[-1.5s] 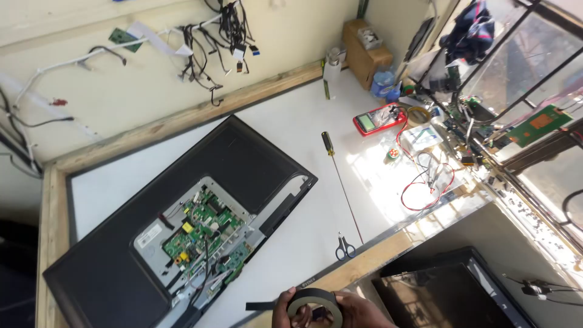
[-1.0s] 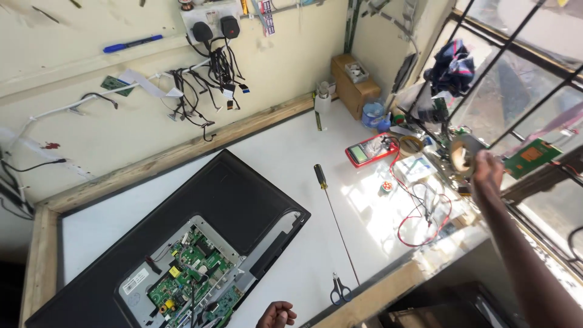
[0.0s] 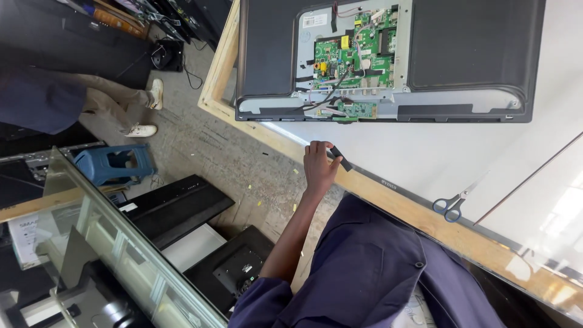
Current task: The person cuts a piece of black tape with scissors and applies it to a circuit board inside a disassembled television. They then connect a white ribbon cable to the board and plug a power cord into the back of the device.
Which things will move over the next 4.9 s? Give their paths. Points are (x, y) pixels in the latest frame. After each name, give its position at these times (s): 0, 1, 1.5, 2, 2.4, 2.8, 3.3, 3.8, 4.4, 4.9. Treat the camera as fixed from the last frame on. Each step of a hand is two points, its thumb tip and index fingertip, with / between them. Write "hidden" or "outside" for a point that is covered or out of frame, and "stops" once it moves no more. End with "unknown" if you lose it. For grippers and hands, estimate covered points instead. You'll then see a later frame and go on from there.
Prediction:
black tape strip: (341, 159) (341, 187) (346, 184) (338, 184) (347, 179) (342, 185) (369, 206) (378, 196) (364, 176) (362, 174)
yellow tape backing paper: hidden (306, 184) (313, 181) (302, 186) (351, 189) (571, 199) (570, 219) stops
left hand: (342, 155)/(330, 146) (321, 201)/(321, 187) (325, 191)/(330, 192) (328, 182)/(331, 188) (334, 185)/(335, 191) (339, 184)/(341, 188) (360, 200)/(357, 205) (362, 195)/(367, 195) (359, 176)/(358, 178) (347, 174)/(349, 173)

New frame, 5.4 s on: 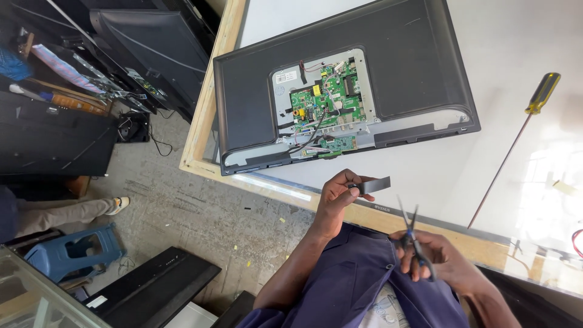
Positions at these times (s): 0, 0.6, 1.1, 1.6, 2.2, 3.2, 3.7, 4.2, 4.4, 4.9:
scissors with dark handles: (413, 239) (393, 227) (388, 218) stops
black tape strip: (374, 185) (384, 189) (386, 192) stops
left hand: (358, 190)/(363, 187) (367, 194)/(373, 188) (369, 197)/(375, 192) (369, 196)/(374, 192) (369, 195)/(375, 190) (371, 195)/(376, 191) (370, 196)/(377, 191) (371, 196)/(377, 194) stops
right hand: (418, 269)/(394, 237) (394, 252)/(375, 229) (390, 242)/(371, 219) (389, 239)/(371, 219) (389, 236)/(373, 220) (384, 238)/(377, 226) stops

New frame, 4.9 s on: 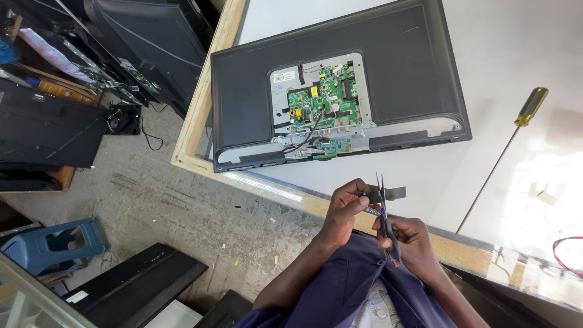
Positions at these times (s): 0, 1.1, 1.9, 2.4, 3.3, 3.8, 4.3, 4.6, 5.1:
scissors with dark handles: (384, 218) (387, 218) (386, 221) (386, 225) (389, 234) (388, 229) stops
black tape strip: (387, 195) (389, 195) (389, 198) (390, 201) (372, 206) (374, 213) stops
left hand: (367, 199)/(372, 199) (369, 198)/(371, 202) (369, 202)/(370, 204) (370, 206)/(371, 207) (366, 206)/(367, 209) (369, 211)/(368, 215) (372, 211)/(368, 217) (372, 211)/(367, 215) (370, 207)/(367, 211)
right hand: (378, 242)/(373, 230) (381, 242)/(376, 233) (382, 246)/(379, 240) (385, 252)/(377, 241) (391, 260)/(373, 242) (390, 256)/(374, 238) (389, 254)/(376, 239) (387, 253)/(379, 239) (389, 253)/(382, 242)

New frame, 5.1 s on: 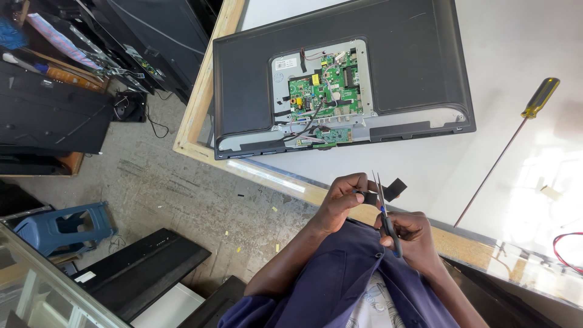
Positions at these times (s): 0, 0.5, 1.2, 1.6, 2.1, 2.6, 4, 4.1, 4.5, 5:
scissors with dark handles: (384, 215) (402, 222) (378, 224) (370, 225) (406, 193) (421, 178) stops
black tape strip: (370, 198) (361, 180) (362, 157) (356, 158) (305, 158) (302, 160) hidden hidden hidden hidden
short black tape piece: (394, 190) hidden hidden hidden (328, 192) (326, 191) (337, 156) stops
left hand: (364, 195)/(361, 199) (359, 179)/(360, 182) (359, 162)/(368, 168) (354, 164)/(361, 172) (306, 164)/(314, 171) (301, 165)/(311, 171) (336, 160)/(329, 152) stops
right hand: (381, 241)/(376, 231) (413, 246)/(388, 231) (386, 244)/(372, 240) (378, 245)/(368, 244) (405, 212)/(412, 190) (366, 192)/(369, 188) (347, 159)/(339, 137) stops

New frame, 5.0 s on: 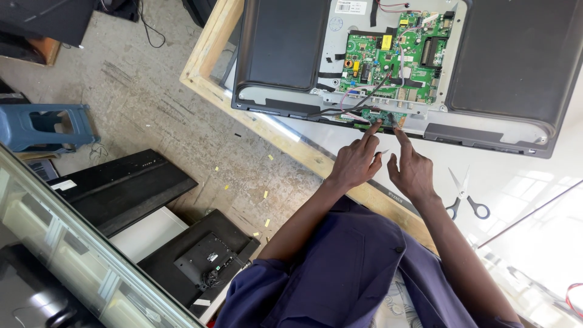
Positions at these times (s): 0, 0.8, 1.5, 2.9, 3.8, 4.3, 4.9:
right hand: (396, 158)/(397, 130) (401, 157)/(400, 129) (419, 139)/(420, 137) (407, 127)/(416, 129) (408, 124)/(422, 129) (405, 124)/(418, 136) (402, 128)/(418, 141)

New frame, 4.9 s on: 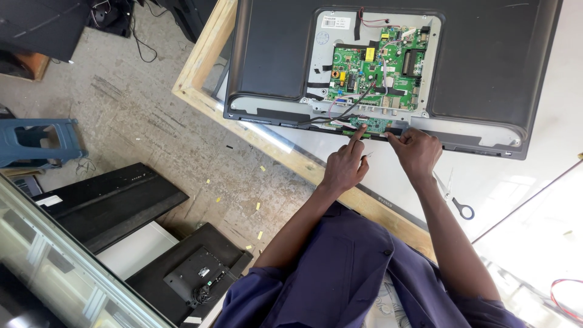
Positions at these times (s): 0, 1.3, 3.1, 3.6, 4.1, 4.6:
short black tape piece: (367, 156) (308, 137) hidden (319, 147) (320, 128) (321, 128)
left hand: (364, 157)/(362, 150) (318, 135)/(316, 132) outside (322, 147)/(314, 147) (328, 129)/(319, 130) (328, 124)/(319, 126)

